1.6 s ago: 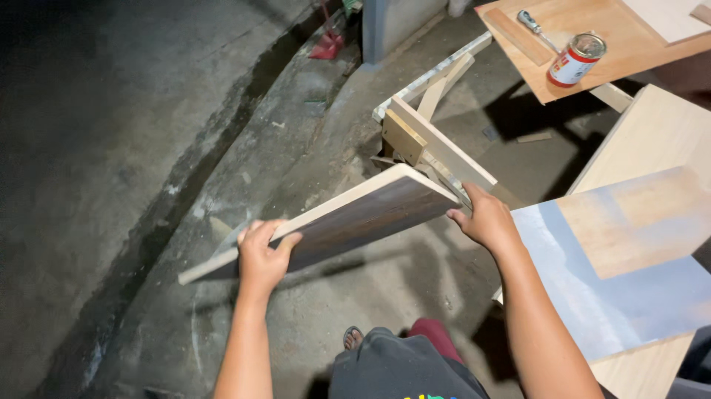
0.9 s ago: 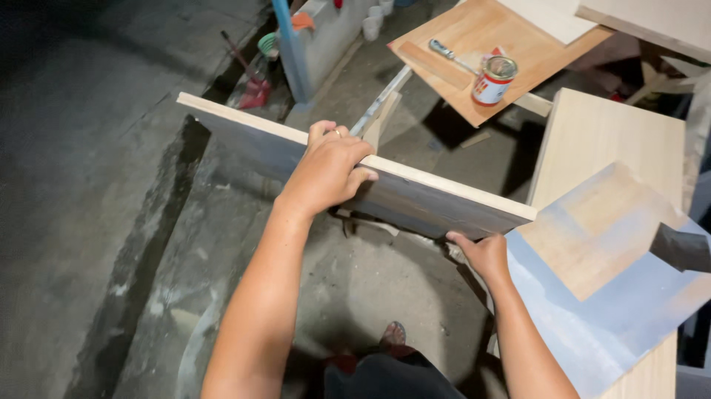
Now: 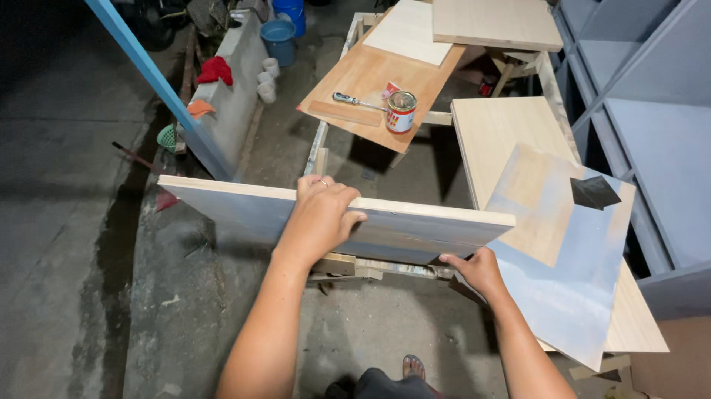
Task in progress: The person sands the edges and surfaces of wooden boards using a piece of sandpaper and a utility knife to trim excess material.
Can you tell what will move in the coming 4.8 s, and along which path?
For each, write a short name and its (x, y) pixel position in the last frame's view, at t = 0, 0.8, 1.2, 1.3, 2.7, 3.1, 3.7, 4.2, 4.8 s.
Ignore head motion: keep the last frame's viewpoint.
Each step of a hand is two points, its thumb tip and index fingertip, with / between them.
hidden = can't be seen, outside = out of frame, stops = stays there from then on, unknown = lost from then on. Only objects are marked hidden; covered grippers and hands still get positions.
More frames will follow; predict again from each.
grey-painted board with bare wood edges: (339, 227) (344, 228) (341, 228) (340, 229) (329, 226) (328, 225) (326, 231) (358, 237) (358, 237)
left hand: (362, 219)/(357, 203) (359, 217)/(360, 195) (365, 223)/(366, 187) (370, 224)/(372, 193) (374, 222)/(376, 205) (382, 221)/(373, 209) (378, 235)/(381, 213) (589, 376)/(552, 379) outside
right hand: (443, 253)/(469, 274) (435, 253)/(451, 260) (437, 263)/(465, 241) (436, 264)/(465, 242) (395, 218)/(395, 217) (396, 218)/(394, 217) (423, 256)/(421, 251) (608, 346)/(599, 336) outside

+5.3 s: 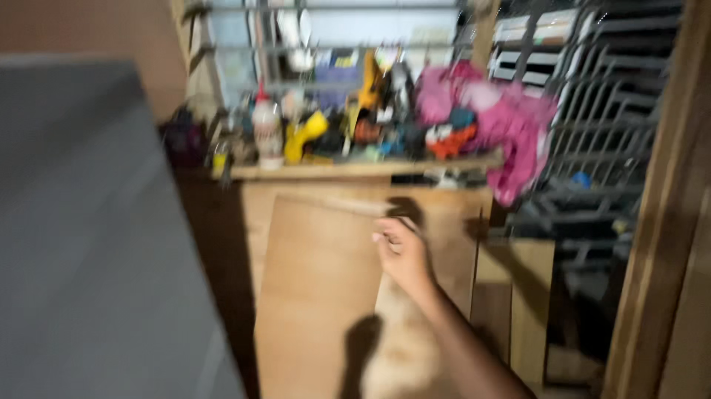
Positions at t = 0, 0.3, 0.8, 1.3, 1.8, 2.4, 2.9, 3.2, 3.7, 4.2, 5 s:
green-handled chisel: hidden (371, 152) (375, 161) outside outside hidden hidden hidden hidden hidden hidden
right hand: (380, 237)/(380, 222) (369, 171)/(370, 162) (376, 169)/(376, 160) outside/(406, 394) outside unknown

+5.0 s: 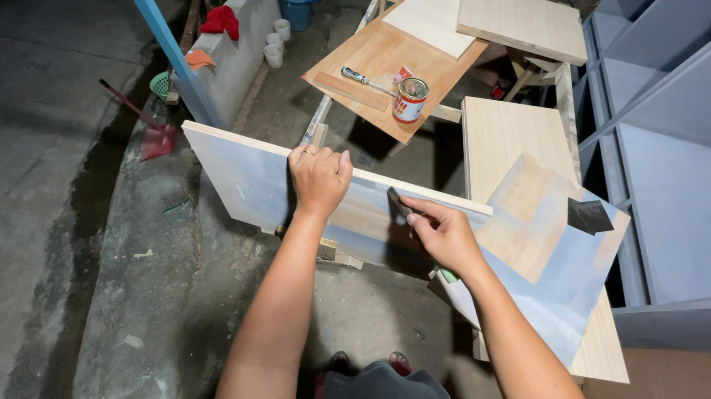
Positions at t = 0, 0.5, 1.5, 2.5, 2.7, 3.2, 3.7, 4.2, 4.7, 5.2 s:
grey-painted board with bare wood edges: (331, 202) (332, 203) (333, 206) (333, 221) (331, 225) (333, 220) (327, 215) stops
green-handled chisel: (423, 235) (426, 238) (427, 243) (424, 282) (422, 286) (411, 300) (406, 297) (395, 296) (389, 296) (456, 315)
left hand: (345, 152)/(338, 170) (345, 153)/(337, 171) (372, 167)/(352, 170) (361, 224)/(362, 200) (357, 230)/(360, 207) (336, 213)/(340, 189) (308, 224)/(309, 216) (311, 253)/(313, 242) (312, 256)/(314, 240) (371, 284)/(355, 267)
right hand: (415, 220)/(407, 201) (413, 218)/(405, 200) (415, 224)/(408, 205) (412, 265)/(404, 247) (410, 269)/(401, 250) (400, 284)/(388, 265) (391, 288)/(384, 270) (379, 287)/(371, 270) (375, 287)/(368, 272) (444, 316)/(437, 304)

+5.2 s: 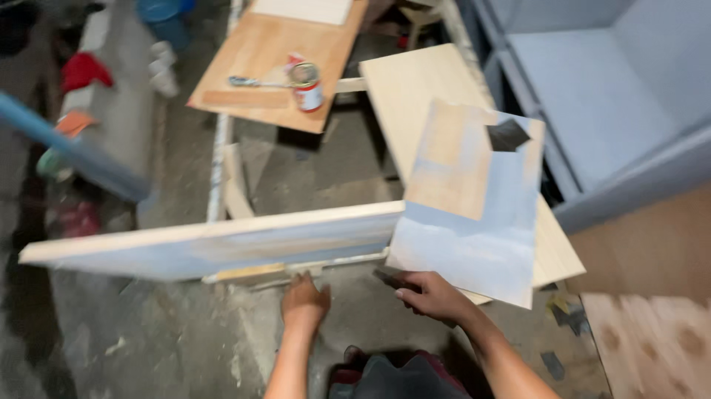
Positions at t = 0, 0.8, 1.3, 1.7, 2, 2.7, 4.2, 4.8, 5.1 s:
green-handled chisel: (409, 286) (427, 356) (250, 338) (232, 312) (266, 288) (254, 274) (248, 270) (264, 270) (244, 279)
left hand: (327, 287)/(308, 277) (404, 306)/(405, 303) (313, 291)/(320, 298) (305, 286)/(310, 290) (236, 281)/(240, 275) (213, 234)/(206, 211) (202, 237)/(201, 213) (212, 239)/(200, 214) (209, 240)/(194, 218)
right hand: (398, 292)/(389, 283) (410, 329)/(393, 307) (338, 308)/(330, 293) (332, 300)/(328, 284) (356, 284)/(354, 272) (333, 271)/(331, 259) (334, 280)/(339, 258) (329, 263)/(344, 258) (348, 264)/(349, 260)

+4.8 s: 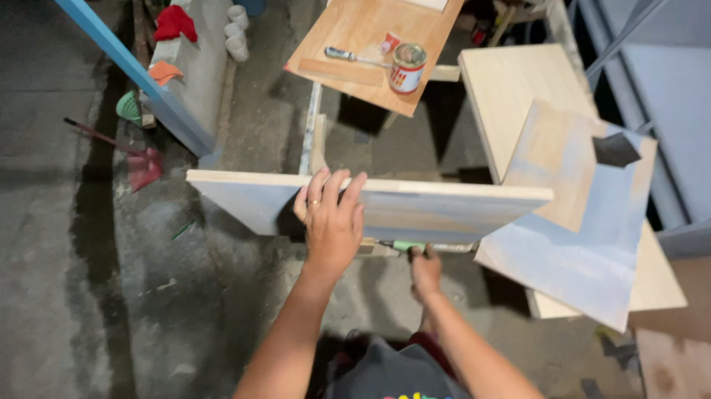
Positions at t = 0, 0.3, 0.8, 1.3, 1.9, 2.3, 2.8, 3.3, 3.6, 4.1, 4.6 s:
left hand: (359, 205)/(363, 179) (361, 206)/(360, 182) (342, 243)/(312, 248) (339, 238)/(314, 246) (340, 239)/(316, 248) (340, 239)/(317, 249) (352, 248)/(347, 238) (344, 220)/(340, 180) (312, 217)/(306, 177) (238, 216)/(202, 204) (239, 205)/(208, 184)
right hand: (415, 250)/(426, 247) (439, 255)/(437, 251) (419, 245)/(419, 251) (419, 247)/(423, 253) (414, 250)/(421, 256) (414, 249)/(420, 255) (406, 251)/(403, 248) (369, 223)/(371, 181) (406, 219)/(416, 175) (386, 222)/(396, 179) (330, 223)/(330, 177)

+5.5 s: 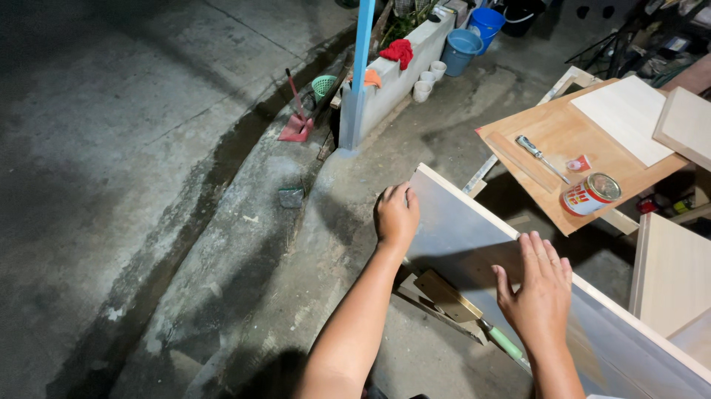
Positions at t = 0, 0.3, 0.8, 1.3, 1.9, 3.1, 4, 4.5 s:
left hand: (408, 193)/(409, 185) (405, 192)/(406, 194) (397, 197)/(398, 198) (489, 313)/(490, 316) (634, 377)/(662, 343) outside outside outside
right hand: (497, 269)/(523, 237) (496, 268)/(521, 237) (495, 267)/(520, 237) (518, 282)/(533, 259) (655, 392)/(710, 372) outside outside outside

